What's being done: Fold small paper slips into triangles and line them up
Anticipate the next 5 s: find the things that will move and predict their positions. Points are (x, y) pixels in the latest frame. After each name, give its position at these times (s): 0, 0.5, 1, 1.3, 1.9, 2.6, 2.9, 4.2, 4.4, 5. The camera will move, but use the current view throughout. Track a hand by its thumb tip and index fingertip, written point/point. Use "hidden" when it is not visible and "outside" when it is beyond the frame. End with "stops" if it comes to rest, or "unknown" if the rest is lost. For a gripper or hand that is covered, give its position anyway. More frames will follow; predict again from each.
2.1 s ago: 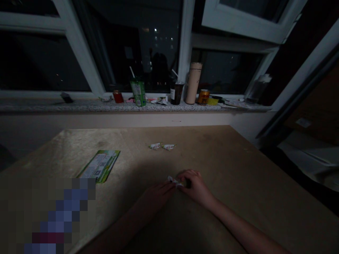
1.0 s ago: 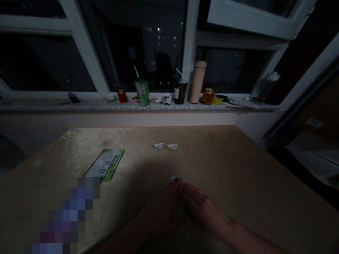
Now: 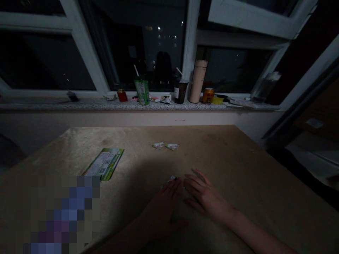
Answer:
left hand: (185, 224)/(184, 185) (184, 228)/(184, 188) (185, 230)/(185, 190) (185, 230)/(185, 188) (182, 224)/(182, 185) (160, 190)/(159, 182) (161, 187)/(160, 184) (160, 188)/(163, 185) (159, 187)/(163, 176) (159, 187)/(164, 186)
right hand: (187, 200)/(181, 186) (188, 199)/(180, 186) (189, 194)/(182, 187) (187, 196)/(180, 185) (188, 192)/(181, 186) (181, 209)/(171, 196) (179, 208)/(170, 196) (178, 212)/(168, 196) stops

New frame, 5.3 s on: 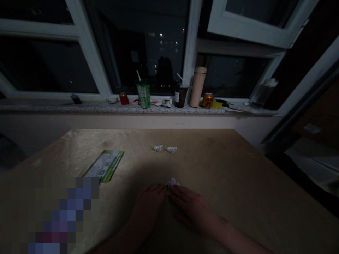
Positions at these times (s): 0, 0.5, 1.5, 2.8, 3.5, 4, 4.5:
left hand: (158, 198)/(169, 192) (168, 213)/(172, 195) (160, 213)/(169, 197) (166, 191)/(170, 181) (173, 191)/(176, 182) (173, 189)/(175, 181) (172, 186)/(175, 180)
right hand: (177, 216)/(168, 196) (174, 220)/(167, 197) (174, 219)/(168, 197) (184, 198)/(178, 194) (184, 194)/(181, 192) (183, 188)/(180, 189) (178, 184)/(176, 181)

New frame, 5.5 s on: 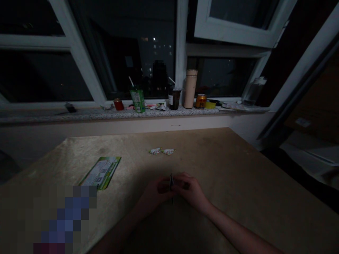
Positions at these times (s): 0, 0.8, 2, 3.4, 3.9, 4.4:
small printed paper slip: (172, 187) (168, 188) (170, 190) (176, 192) (177, 199) (177, 197)
left hand: (175, 194)/(176, 182) (164, 189)/(171, 183) (171, 188)/(171, 188) (173, 189)/(173, 195) (175, 195)/(175, 200) (175, 193)/(176, 203)
right hand: (172, 187)/(170, 181) (176, 188)/(168, 187) (170, 199)/(175, 200) (172, 203)/(174, 204) (176, 186)/(178, 194) (178, 183)/(178, 191)

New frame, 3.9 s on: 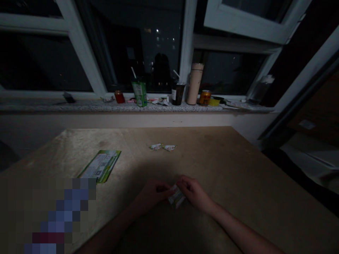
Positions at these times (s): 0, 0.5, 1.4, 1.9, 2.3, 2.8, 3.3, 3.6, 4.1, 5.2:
small printed paper slip: (176, 195) (177, 193) (177, 185) (175, 182) (173, 182) (175, 185) (173, 185) (174, 189) stops
left hand: (175, 191)/(174, 196) (174, 189)/(175, 199) (172, 185)/(168, 198) (169, 183)/(167, 194) (168, 183)/(161, 195) (171, 188)/(172, 194) (169, 184)/(170, 192) (170, 190)/(167, 196) (169, 192)/(167, 190) (171, 200)/(172, 191)
right hand: (176, 183)/(178, 191) (178, 180)/(177, 187) (181, 178)/(182, 188) (181, 179)/(182, 192) (180, 182)/(179, 193) (173, 196)/(179, 207) (174, 201)/(176, 189) (178, 196)/(172, 183) (178, 196)/(176, 189) (175, 198)/(176, 192)

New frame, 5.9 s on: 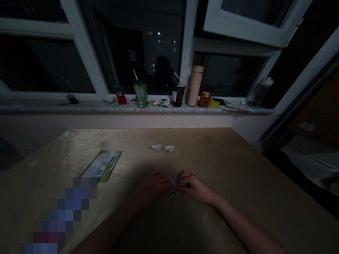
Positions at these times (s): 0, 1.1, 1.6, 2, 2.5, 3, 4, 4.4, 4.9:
left hand: (171, 189)/(172, 191) (170, 184)/(168, 185) (168, 181)/(167, 182) (177, 214)/(177, 193) (186, 231)/(178, 196) (187, 232)/(178, 194) (185, 230)/(177, 187) stops
right hand: (175, 192)/(177, 193) (177, 183)/(180, 185) (176, 181)/(176, 183) (174, 181)/(177, 183) (175, 181)/(176, 183) (176, 180)/(176, 181) (177, 182)/(173, 179) (182, 196)/(177, 186) (182, 194)/(176, 187)

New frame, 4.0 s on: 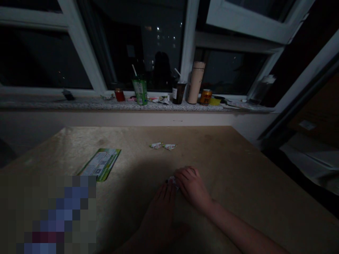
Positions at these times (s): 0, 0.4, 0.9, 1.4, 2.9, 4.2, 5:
left hand: (186, 228)/(178, 186) (185, 226)/(177, 186) (184, 227)/(177, 185) (185, 226)/(177, 185) (176, 219)/(175, 186) (176, 217)/(166, 185) (175, 206)/(169, 183)
right hand: (177, 181)/(174, 178) (183, 194)/(177, 185) (183, 193)/(176, 186) (182, 195)/(176, 183) (180, 195)/(171, 184) (176, 195)/(170, 187) (172, 197)/(168, 186)

